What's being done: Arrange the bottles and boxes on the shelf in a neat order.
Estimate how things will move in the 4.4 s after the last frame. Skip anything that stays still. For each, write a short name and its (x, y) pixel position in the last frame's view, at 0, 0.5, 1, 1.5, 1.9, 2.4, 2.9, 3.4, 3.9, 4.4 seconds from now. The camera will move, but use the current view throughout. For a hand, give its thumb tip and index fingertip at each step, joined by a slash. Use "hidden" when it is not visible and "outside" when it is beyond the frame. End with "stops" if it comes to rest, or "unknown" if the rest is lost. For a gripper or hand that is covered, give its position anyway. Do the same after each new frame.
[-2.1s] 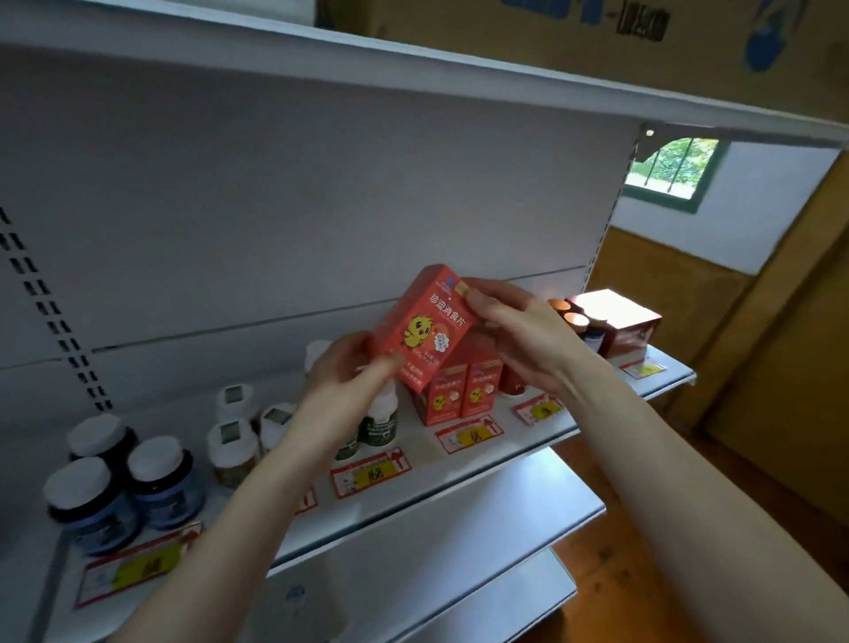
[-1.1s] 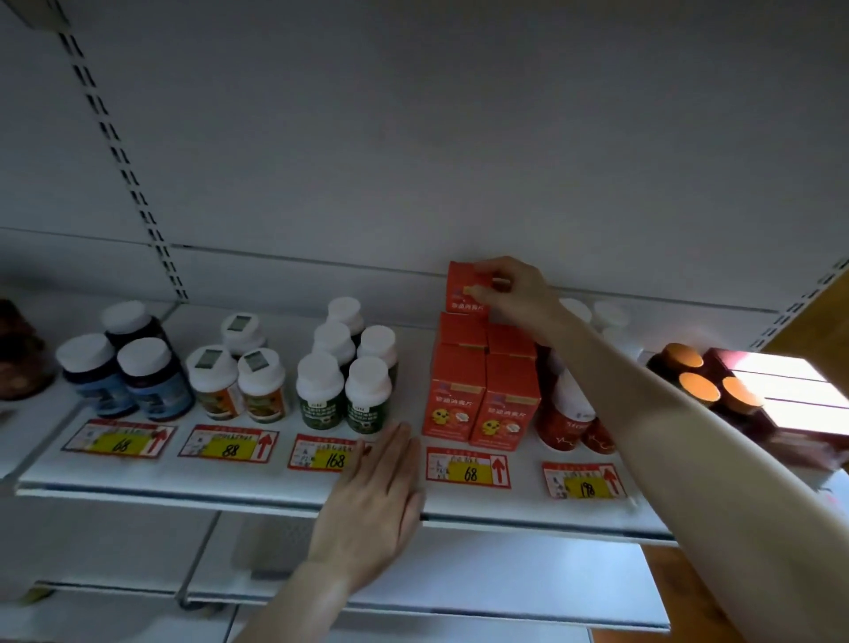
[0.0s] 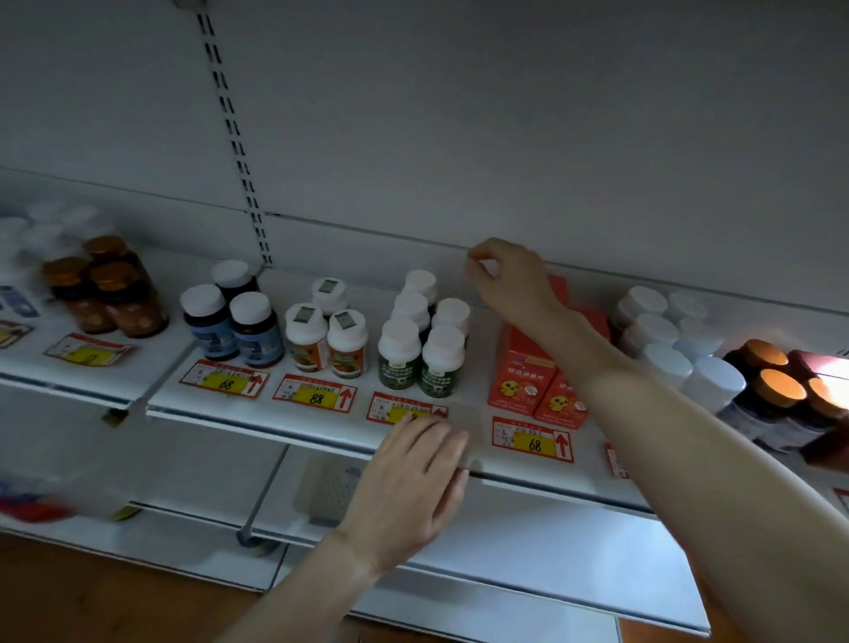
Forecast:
purple bottle with orange cap: hidden (130, 406) (130, 406) (130, 406) (130, 406) (130, 406) (123, 409) (20, 446) outside outside
left hand: (464, 468)/(462, 433) outside/(31, 561) outside outside outside outside outside outside outside outside
right hand: (472, 257)/(467, 254) (47, 309)/(64, 296) outside outside outside/(30, 412) (85, 416)/(108, 421) (102, 424)/(116, 427) (8, 447)/(31, 434) outside outside/(269, 608)

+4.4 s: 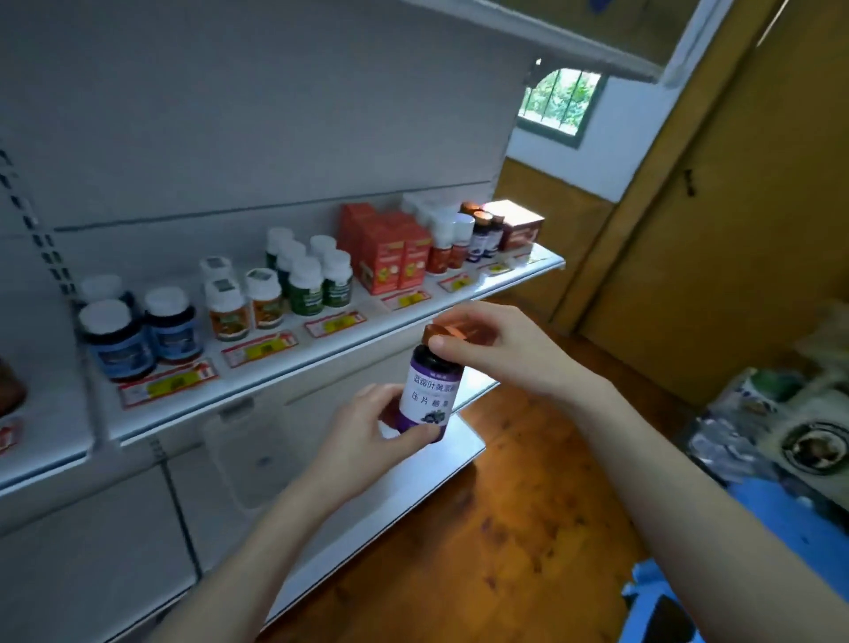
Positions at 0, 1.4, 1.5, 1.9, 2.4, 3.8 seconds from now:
purple bottle with orange cap: (432, 383) (508, 170) (501, 178) (484, 203) (479, 210) (482, 210)
left hand: (445, 430)/(434, 398) (499, 278)/(484, 260) (499, 277)/(484, 260) (495, 279)/(478, 268) (495, 280)/(477, 270) (548, 216)/(529, 203)
right hand: (428, 341)/(428, 323) (515, 158)/(512, 147) (506, 164)/(501, 154) (487, 198)/(478, 188) (480, 203)/(473, 197) (542, 183)/(534, 186)

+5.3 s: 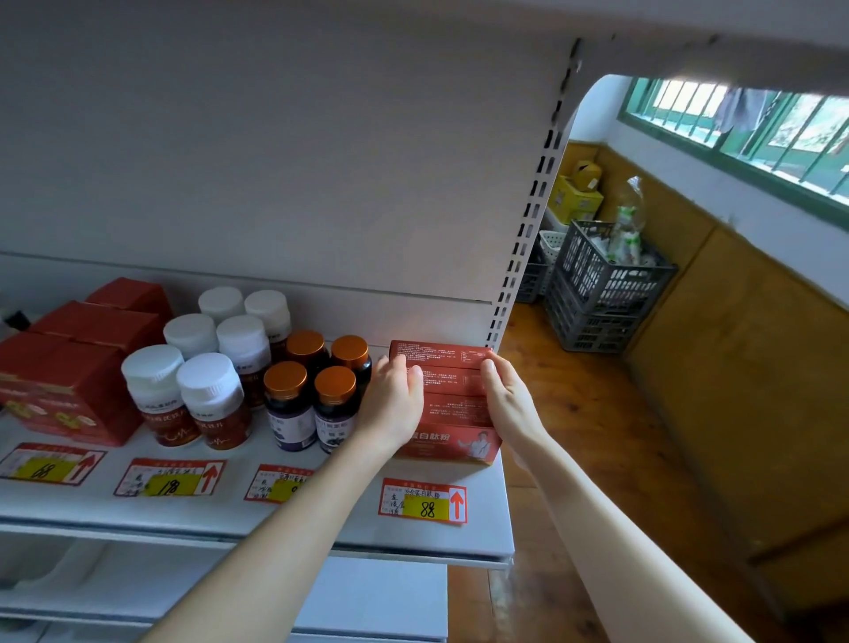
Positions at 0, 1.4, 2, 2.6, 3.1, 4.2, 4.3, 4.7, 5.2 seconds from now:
purple bottle with orange cap: (337, 408) (337, 408) (337, 408) (333, 411) (329, 413) (319, 415) stops
left hand: (414, 357)/(406, 350) (416, 362)/(407, 358) (304, 339)/(301, 315) (292, 380)/(290, 375) (295, 388)/(291, 375) (314, 347)/(315, 341) (316, 343)/(313, 339) (247, 279)/(235, 295) (167, 380)/(168, 355)
right hand: (485, 357)/(479, 350) (489, 355)/(482, 359) (372, 361)/(367, 357) (321, 398)/(329, 367) (316, 399)/(327, 362) (329, 345)/(339, 336) (331, 341)/(340, 336) (263, 364)/(271, 373) (171, 377)/(199, 336)

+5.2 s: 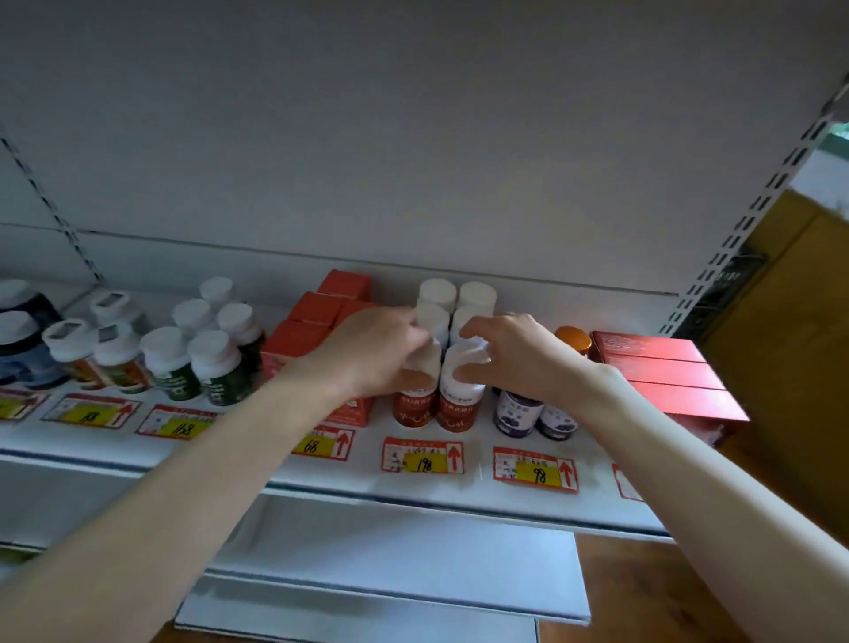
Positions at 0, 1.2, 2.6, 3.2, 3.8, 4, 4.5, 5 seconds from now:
red carton with yellow chick: (292, 367) (292, 367) (292, 367) (292, 367) (304, 372) (312, 373) stops
left hand: (436, 368)/(423, 344) (441, 319)/(426, 312) (434, 266)/(430, 275) (293, 293)/(290, 304) (308, 356)/(305, 341) (311, 355)/(307, 343) (310, 279)/(297, 285) (321, 294)/(305, 309)
right hand: (451, 365)/(455, 327) (450, 323)/(462, 313) (479, 278)/(473, 282) (326, 346)/(346, 339) (345, 368)/(335, 347) (344, 367)/(338, 347) (359, 292)/(365, 302) (352, 307)/(365, 310)

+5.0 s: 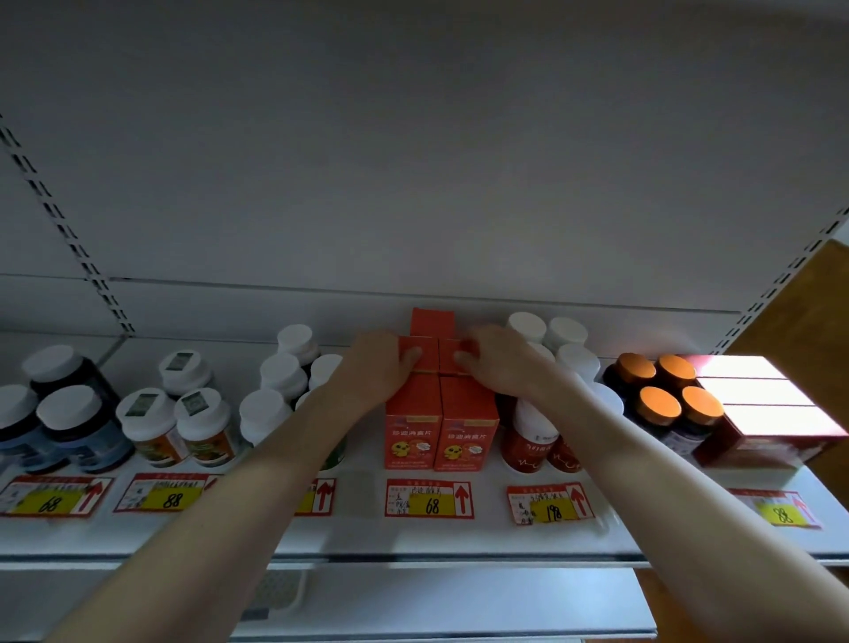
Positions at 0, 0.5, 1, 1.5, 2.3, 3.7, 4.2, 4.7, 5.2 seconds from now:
red carton with yellow chick: (432, 323) (432, 323) (418, 318) (415, 326) stops
white bottle with green label: (323, 429) (323, 429) (323, 429) (323, 429) (323, 429) (306, 436) (304, 425) stops
left hand: (421, 339)/(397, 355) (401, 317)/(380, 340) (406, 309)/(389, 336) (408, 321)/(389, 345) (346, 306)/(325, 304) (277, 364)/(275, 348) (299, 367)/(283, 362) (308, 324)/(297, 305) (316, 336)/(299, 334)
right hand: (454, 351)/(460, 351) (462, 311)/(466, 317) (428, 308)/(438, 310) (426, 317)/(433, 322) (387, 374)/(399, 375) (305, 384)/(325, 349) (313, 370)/(334, 346) (315, 354)/(330, 338) (314, 367)/(329, 358)

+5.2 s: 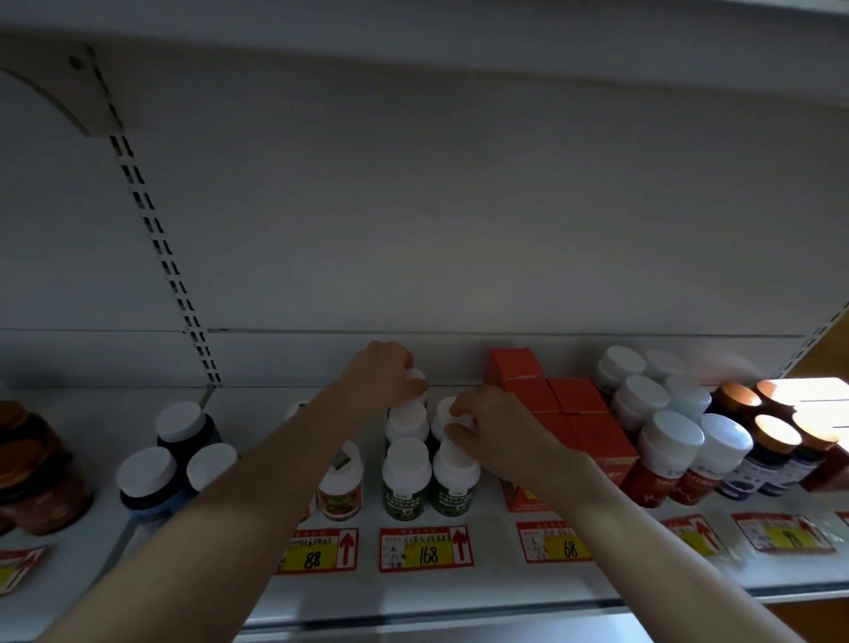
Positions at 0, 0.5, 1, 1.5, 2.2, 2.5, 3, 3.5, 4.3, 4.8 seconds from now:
dark bottle with blue label: (214, 468) (214, 468) (214, 468) (214, 468) (214, 468) (214, 468) (214, 468) (213, 494) stops
left hand: (432, 380)/(401, 378) (334, 384)/(313, 383) (302, 465)/(305, 437) (305, 470)/(311, 438) (325, 419)/(334, 390) (329, 416)/(335, 384) (228, 370)/(226, 365) (163, 479)/(178, 429) (163, 471)/(183, 423) (194, 416)/(200, 387)
right hand: (446, 412)/(449, 401) (357, 441)/(364, 420) (330, 474)/(333, 442) (329, 468)/(329, 438) (323, 466)/(330, 432) (325, 462)/(329, 439) (228, 469)/(243, 457) (186, 491)/(202, 441) (195, 476)/(206, 428) (190, 476)/(208, 431)

